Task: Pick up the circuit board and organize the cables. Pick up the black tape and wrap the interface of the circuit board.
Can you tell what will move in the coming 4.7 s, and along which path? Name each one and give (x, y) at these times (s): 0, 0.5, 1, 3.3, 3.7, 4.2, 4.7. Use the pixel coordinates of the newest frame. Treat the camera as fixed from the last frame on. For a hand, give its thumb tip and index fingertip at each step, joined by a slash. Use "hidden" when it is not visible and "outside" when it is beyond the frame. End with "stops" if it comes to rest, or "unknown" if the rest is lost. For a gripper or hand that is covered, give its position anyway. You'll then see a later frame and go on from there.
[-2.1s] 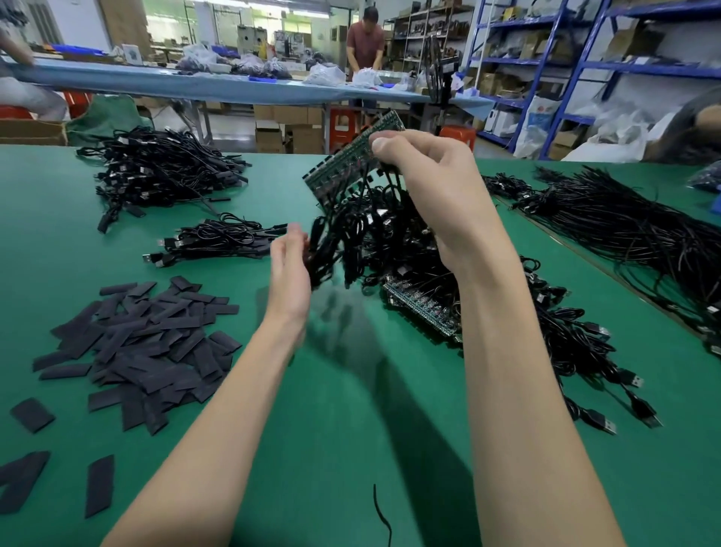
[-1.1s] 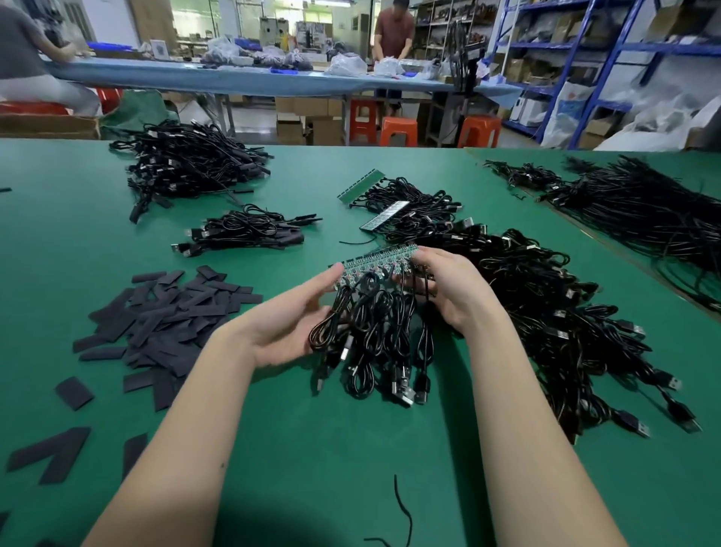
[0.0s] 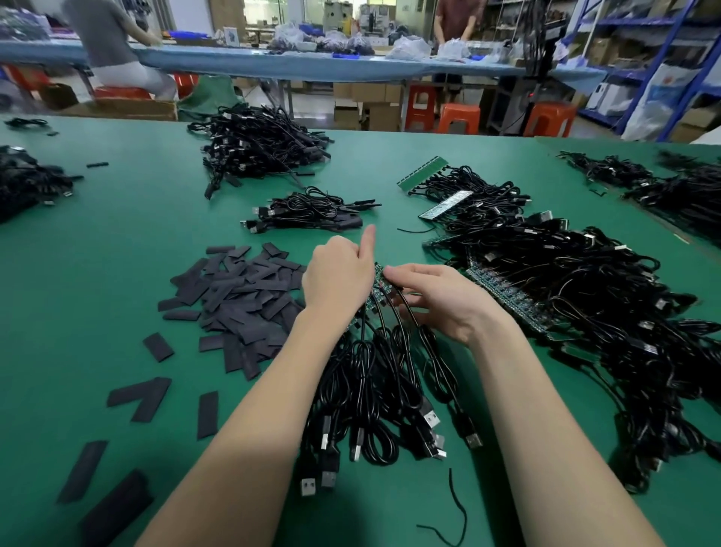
coiled black USB cable with small board: (437, 370) (438, 373) (452, 345) (410, 332) (414, 330) (405, 335) (405, 335)
flat black tape sleeve: hidden hidden hidden (319, 221) (421, 246) (417, 239) (419, 238)
left hand: (370, 222)/(355, 276) (378, 221)/(356, 274) (382, 239)/(370, 267) (375, 272)/(378, 263) (384, 262)/(385, 262) (390, 268)/(392, 268) (391, 270)/(392, 270)
right hand: (377, 274)/(380, 280) (380, 276)/(386, 280) (420, 251)/(421, 255) (306, 221)/(301, 210) (425, 236)/(423, 232) (422, 234)/(413, 227) (425, 234)/(419, 228)

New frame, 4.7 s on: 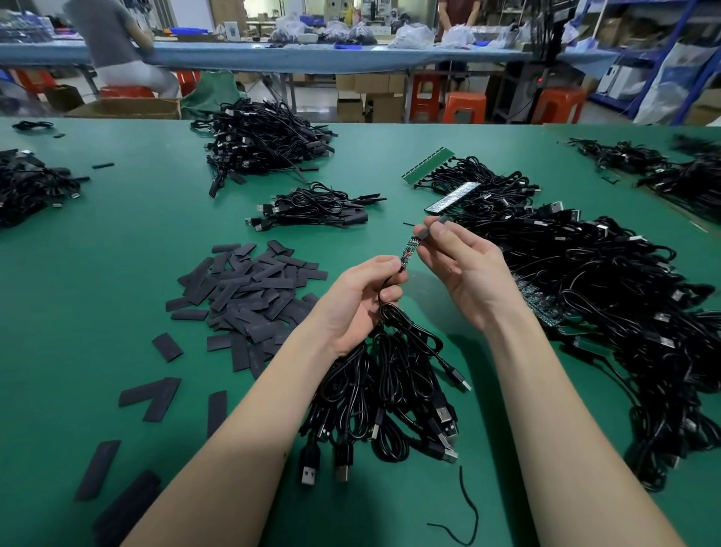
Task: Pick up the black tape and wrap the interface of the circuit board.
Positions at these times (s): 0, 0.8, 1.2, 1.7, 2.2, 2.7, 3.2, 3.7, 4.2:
flat black tape sleeve: (426, 232) (444, 245) (448, 250) (446, 249) (443, 248) (424, 256) stops
left hand: (398, 266)/(399, 266) (409, 277)/(407, 281) (412, 284)/(412, 285) (410, 283)/(410, 287) (412, 283)/(411, 290) (406, 277)/(406, 283) (401, 268)/(403, 266) (411, 274)/(407, 266) (411, 273)/(408, 267)
right hand: (431, 228)/(425, 223) (449, 244)/(434, 236) (454, 252)/(438, 243) (449, 254)/(435, 244) (448, 252)/(435, 239) (428, 256)/(416, 248) (422, 257)/(413, 246) (427, 247)/(418, 250) (418, 257)/(410, 259)

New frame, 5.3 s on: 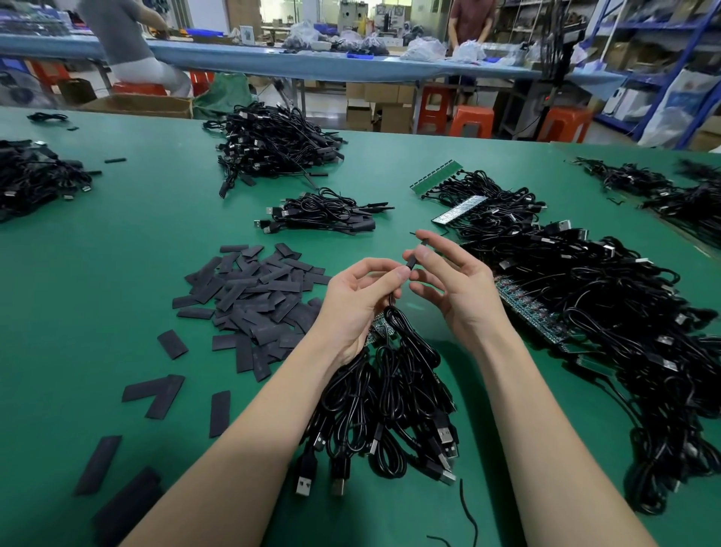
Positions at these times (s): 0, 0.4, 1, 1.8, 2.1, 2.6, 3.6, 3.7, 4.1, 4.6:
coiled black USB cable with small board: (412, 338) (411, 338) (425, 283) (332, 203) (324, 197) (324, 197) hidden hidden hidden hidden
coiled black USB cable with small board: hidden hidden hidden hidden hidden (426, 382) (429, 368) (429, 368) (430, 366) (444, 341)
flat black tape sleeve: (416, 257) (414, 257) (462, 219) hidden hidden (357, 196) stops
left hand: (407, 275)/(402, 271) (406, 274)/(400, 270) (427, 284)/(421, 277) (319, 208)/(317, 196) (323, 231)/(317, 216) (390, 249)/(385, 256) (376, 233)/(369, 289) (377, 231)/(369, 287) (371, 226)/(372, 282) (437, 256)/(435, 260)
right hand: (415, 251)/(415, 235) (413, 252)/(412, 237) (470, 219)/(476, 213) (409, 264)/(404, 264) (405, 264)/(400, 266) (401, 268)/(398, 272) (388, 287)/(391, 284) (387, 287)/(387, 288) (391, 285)/(395, 289) (430, 254)/(427, 255)

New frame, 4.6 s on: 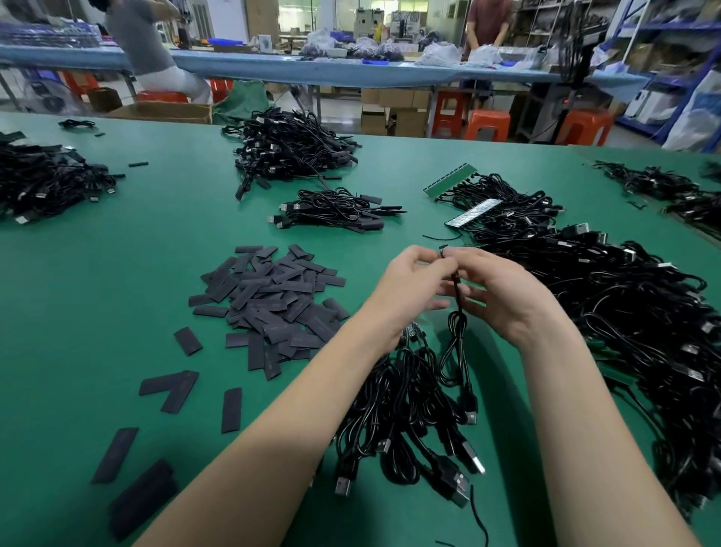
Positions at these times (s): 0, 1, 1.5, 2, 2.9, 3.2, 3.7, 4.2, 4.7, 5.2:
coiled black USB cable with small board: (456, 344) hidden hidden (451, 361) (452, 360) (449, 361) (435, 345) (427, 342) (436, 326) (430, 327)
flat black tape sleeve: hidden hidden (339, 313) (365, 228) (473, 243) (482, 253) (464, 253) (438, 262) (462, 247) (455, 254)
right hand: (443, 256)/(439, 257) (341, 302)/(318, 293) (346, 306)/(338, 294) (356, 243)/(366, 243) (473, 234)/(469, 236) (480, 244)/(473, 247) (463, 251)/(458, 243) (433, 263)/(431, 255) (462, 246)/(457, 239) (451, 254)/(446, 251)

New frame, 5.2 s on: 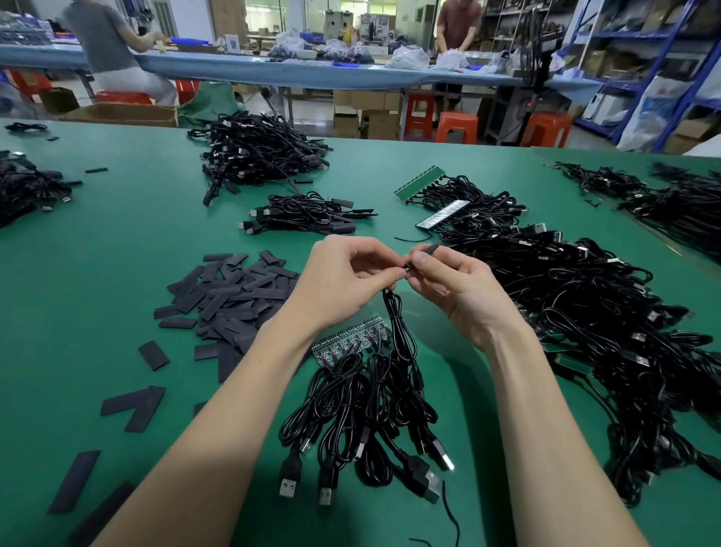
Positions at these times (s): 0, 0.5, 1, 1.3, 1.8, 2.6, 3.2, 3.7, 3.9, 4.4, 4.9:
coiled black USB cable with small board: (401, 328) (401, 329) (406, 327) (407, 327) (404, 325) (406, 326) (407, 326) (405, 325) (404, 325) (402, 324) (402, 313)
flat black tape sleeve: (421, 256) (420, 254) (416, 252) (417, 248) (417, 244) (416, 251) (418, 252) (415, 249) (413, 248) (410, 250) (392, 231)
left hand: (402, 275)/(404, 268) (406, 270)/(394, 259) (408, 272)/(401, 260) (409, 273)/(400, 264) (409, 266)/(398, 261) (411, 272)/(402, 265) (411, 274)/(403, 267) (410, 272)/(401, 265) (409, 271)/(400, 264) (406, 270)/(398, 263) (395, 251)/(386, 251)
right hand: (417, 256)/(413, 254) (414, 259)/(406, 254) (422, 246)/(416, 230) (417, 250)/(415, 228) (412, 252)/(413, 222) (419, 245)/(416, 225) (426, 243)/(420, 228) (426, 239)/(421, 225) (421, 239)/(415, 224) (420, 239)/(414, 225) (387, 299)/(381, 286)

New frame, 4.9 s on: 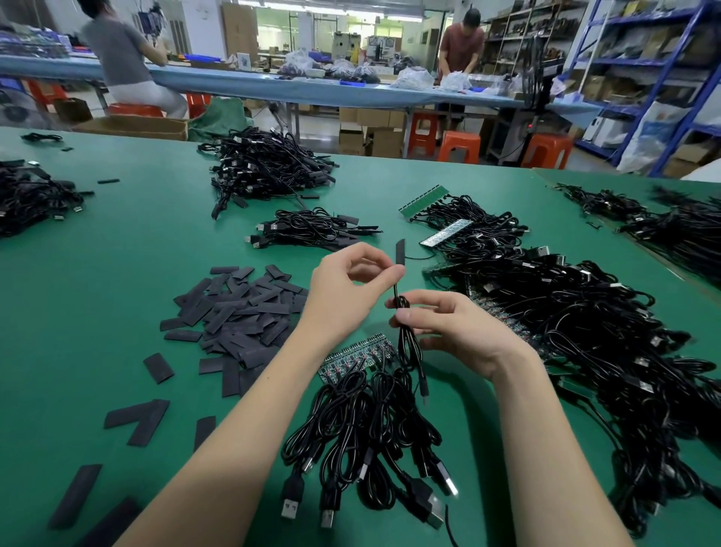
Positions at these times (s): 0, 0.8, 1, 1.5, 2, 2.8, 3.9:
circuit board panel with black USB cables: (360, 422) (360, 422) (360, 422) (360, 422) (360, 422) (351, 422) (358, 444)
coiled black USB cable with small board: (408, 333) (314, 234) (305, 238) (303, 237) (303, 237) hidden hidden
coiled black USB cable with small board: hidden hidden hidden hidden (419, 425) (406, 414) (410, 369)
flat black tape sleeve: (400, 253) (370, 235) (347, 248) stops
left hand: (401, 271)/(392, 270) (319, 242)/(315, 235) (296, 245)/(294, 237) (325, 261)/(314, 250) (378, 289)/(378, 304) (356, 265)/(353, 317) (399, 304)/(401, 316)
right hand: (392, 318)/(386, 305) (403, 280)/(392, 293) (402, 282)/(391, 294) (398, 289)/(389, 296) (382, 304)/(380, 312) (367, 315)/(363, 314) (408, 284)/(412, 283)

